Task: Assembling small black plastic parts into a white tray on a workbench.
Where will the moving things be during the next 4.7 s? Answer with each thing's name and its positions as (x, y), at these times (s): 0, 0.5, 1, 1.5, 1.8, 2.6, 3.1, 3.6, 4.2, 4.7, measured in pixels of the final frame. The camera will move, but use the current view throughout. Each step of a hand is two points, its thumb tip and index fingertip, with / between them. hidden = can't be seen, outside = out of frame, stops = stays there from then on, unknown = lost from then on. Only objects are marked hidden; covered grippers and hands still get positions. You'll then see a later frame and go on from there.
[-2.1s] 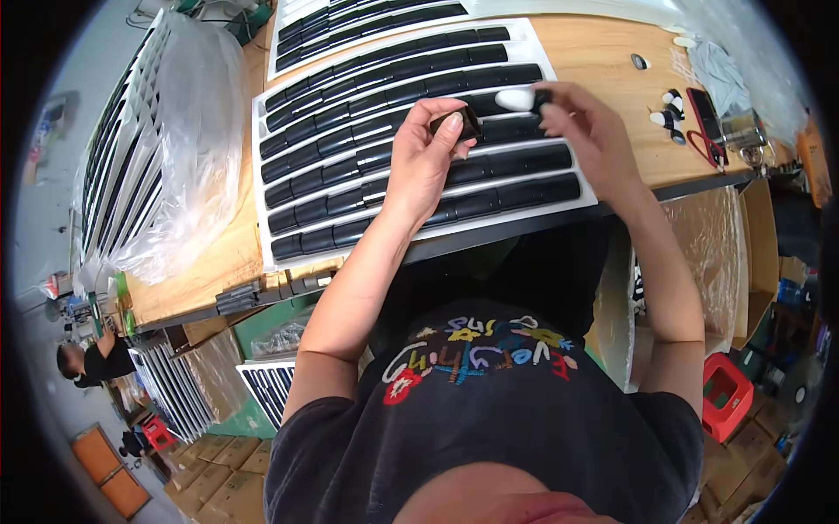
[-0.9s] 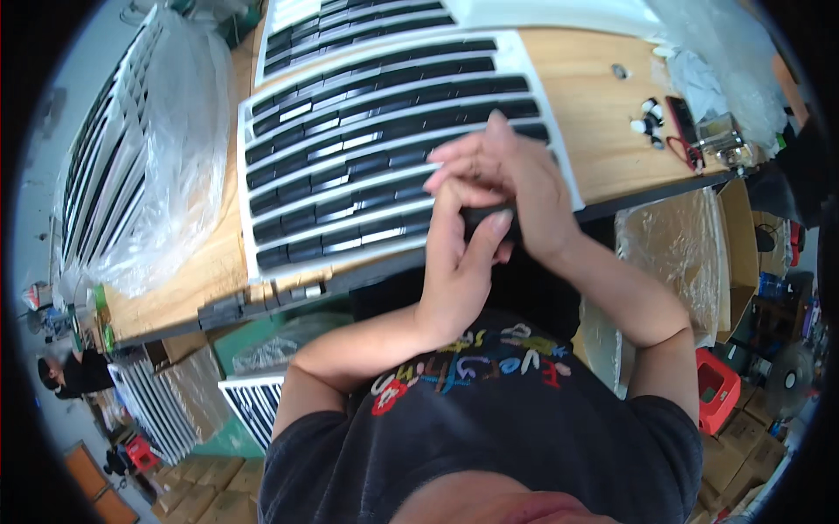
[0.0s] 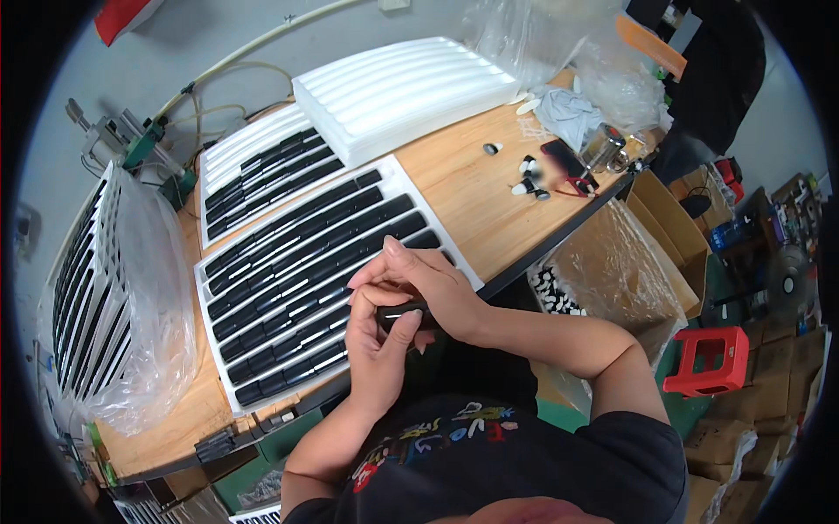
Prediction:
glossy black plastic tube: (397, 316) (406, 332) (397, 285) (401, 301) (376, 286) (378, 296) (393, 302) (371, 274) (407, 173) (406, 181)
white brush head with black base: (425, 316) (421, 297) (418, 281) (416, 297) (393, 279) (395, 289) (405, 298) (380, 265) (415, 167) hidden
left hand: (416, 314)/(401, 304) (428, 331)/(410, 317) (400, 277)/(398, 273) (398, 292)/(397, 285) (377, 281)/(369, 274) (383, 299)/(373, 287) (392, 300)/(386, 288) (370, 275)/(366, 267) (390, 305)/(382, 283) (395, 303)/(386, 283)
right hand: (395, 240)/(360, 292) (394, 254)/(365, 303) (396, 203)/(362, 248) (384, 222)/(358, 263) (401, 276)/(394, 259) (403, 295)/(400, 285) (374, 225)/(348, 263) (377, 262)/(373, 260) (413, 162)/(418, 160) (409, 176)/(413, 180)

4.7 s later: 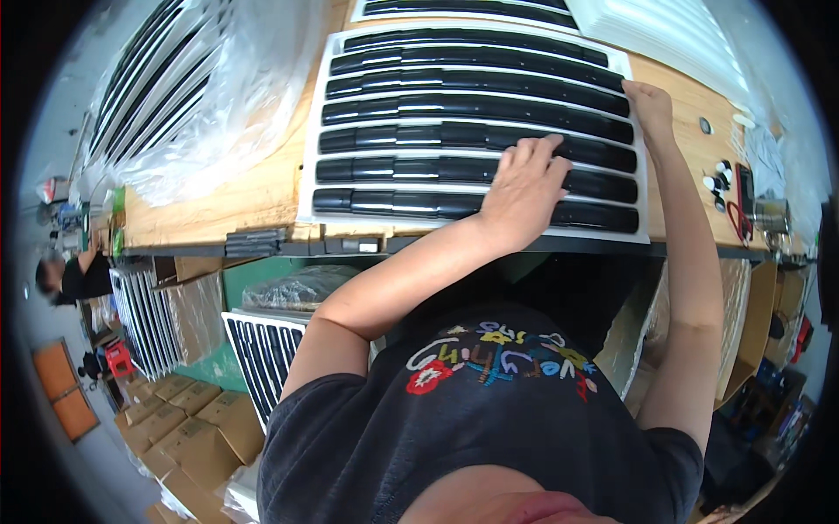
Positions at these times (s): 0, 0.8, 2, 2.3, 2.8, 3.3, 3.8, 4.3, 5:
glossy black plastic tube: (594, 58) hidden (645, 148) (644, 158) (302, 154) (155, 311) hidden hidden hidden
white brush head with black base: (713, 183) (719, 185) (736, 195) (726, 200) (676, 184) (659, 162) (673, 168) (711, 186) (735, 192)
glossy black plastic tube: (568, 50) (568, 50) (568, 50) (568, 50) (568, 50) (568, 50) (568, 50) (569, 47) (646, 133)
left hand: (559, 193)/(565, 166) (577, 53)/(598, 54) (648, 157)/(648, 138) (649, 167)/(652, 150) (307, 159)/(296, 144) (147, 317)/(148, 313) (159, 200)/(140, 192) (553, 33)/(572, 33) (631, 149)/(632, 111)
right hand: (622, 82)/(621, 87) (719, 178)/(720, 173) (698, 175)/(705, 162) (688, 183)/(696, 170) (687, 184)/(691, 174) (664, 160)/(666, 151) (674, 170)/(677, 161) (687, 188)/(692, 177) (706, 192)/(705, 179)

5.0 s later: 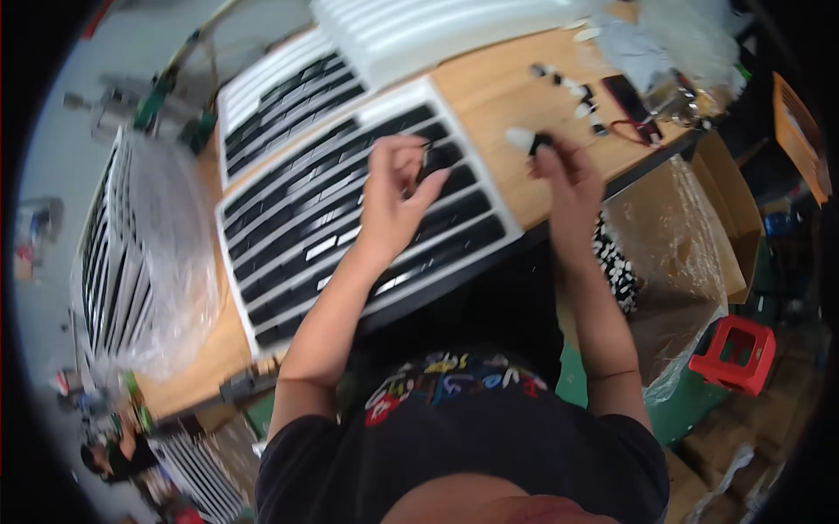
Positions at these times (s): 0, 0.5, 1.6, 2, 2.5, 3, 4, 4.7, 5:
white brush head with black base: (531, 141) (432, 220) (422, 202) (432, 87) hidden hidden hidden hidden hidden
glossy black plastic tube: (427, 160) (400, 231) (369, 229) (398, 99) (373, 118) stops
glossy black plastic tube: (347, 126) (347, 126) (347, 126) (358, 124) (355, 121) (386, 191) (409, 249) (353, 139) (383, 111)
white brush head with black base: (540, 69) (540, 69) (540, 69) (540, 69) (536, 69) (411, 164) (411, 246) (358, 135) hidden
left hand: (441, 175)/(418, 145) (410, 234)/(412, 216) (407, 207)/(412, 202) (348, 121)/(359, 107) (354, 111)/(352, 101) (375, 189)/(378, 171) (394, 242)/(412, 228) (357, 140)/(352, 132) (380, 100)/(378, 101)
right hand: (545, 150)/(542, 137) (444, 230)/(437, 208) (413, 168)/(402, 174) (429, 77)/(438, 77) (528, 67)/(539, 55) (437, 151)/(426, 141) (384, 175)/(353, 193) (438, 134)/(411, 141) (496, 154)/(476, 153)

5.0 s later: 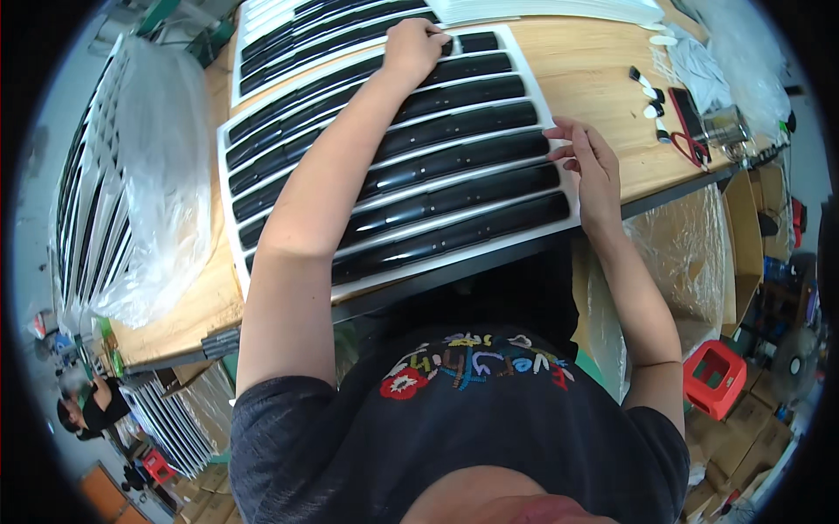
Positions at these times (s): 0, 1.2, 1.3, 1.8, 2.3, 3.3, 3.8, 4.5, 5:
glossy black plastic tube: (443, 47) (416, 59) stops
glossy black plastic tube: hidden (442, 119) (445, 131) (483, 178) (432, 128) (482, 44) stops
white brush head with black base: (638, 77) (488, 107) (485, 118) (515, 180) (457, 123) hidden hidden hidden hidden
glossy black plastic tube: (338, 81) (338, 81) (338, 81) (338, 81) (338, 81) (413, 118) (487, 156) (499, 186) (498, 209)
white brush head with black base: (662, 132) (662, 132) (662, 132) (662, 132) (662, 132) (660, 99) (569, 174) (542, 194) (534, 218)
left hand: (444, 34)/(439, 35) (466, 123)/(460, 106) (470, 135)/(467, 119) (500, 181)/(505, 167) (446, 120)/(447, 116) (431, 121)/(432, 106) (497, 159)/(497, 142) (508, 184)/(514, 170) (512, 210)/(516, 193)
right hand: (579, 128)/(554, 120) (511, 114)/(507, 110) (503, 136)/(500, 132) (484, 69)/(443, 105) (456, 110)/(449, 104) (648, 97)/(658, 95) (578, 150)/(569, 140) (538, 89)/(506, 115) (505, 100)/(458, 147)

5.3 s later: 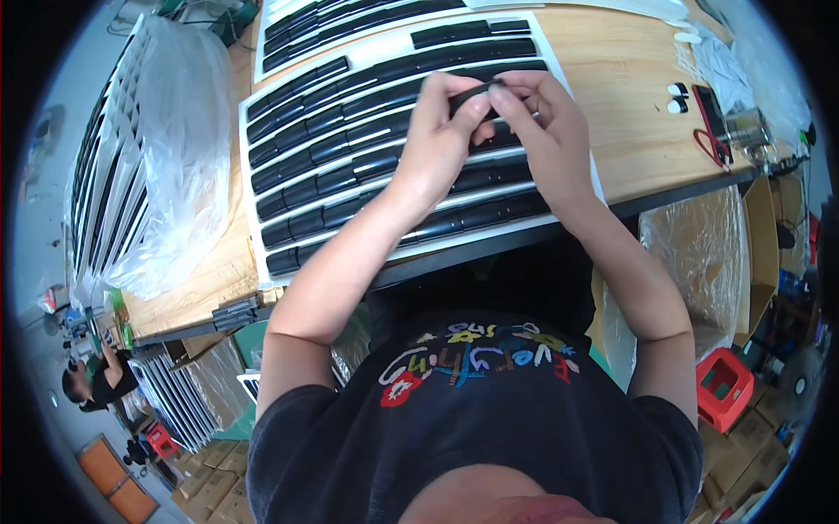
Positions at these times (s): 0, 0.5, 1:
glossy black plastic tube: (471, 101) (536, 21) hidden
white brush head with black base: (498, 94) (553, 22) hidden
glossy black plastic tube: (333, 68) (335, 64) (312, 43)
left hand: (482, 98)/(482, 92) (335, 65)/(344, 53) (320, 32)/(307, 27)
right hand: (500, 93)/(498, 86) (549, 16)/(559, 22) (600, 32)/(600, 39)

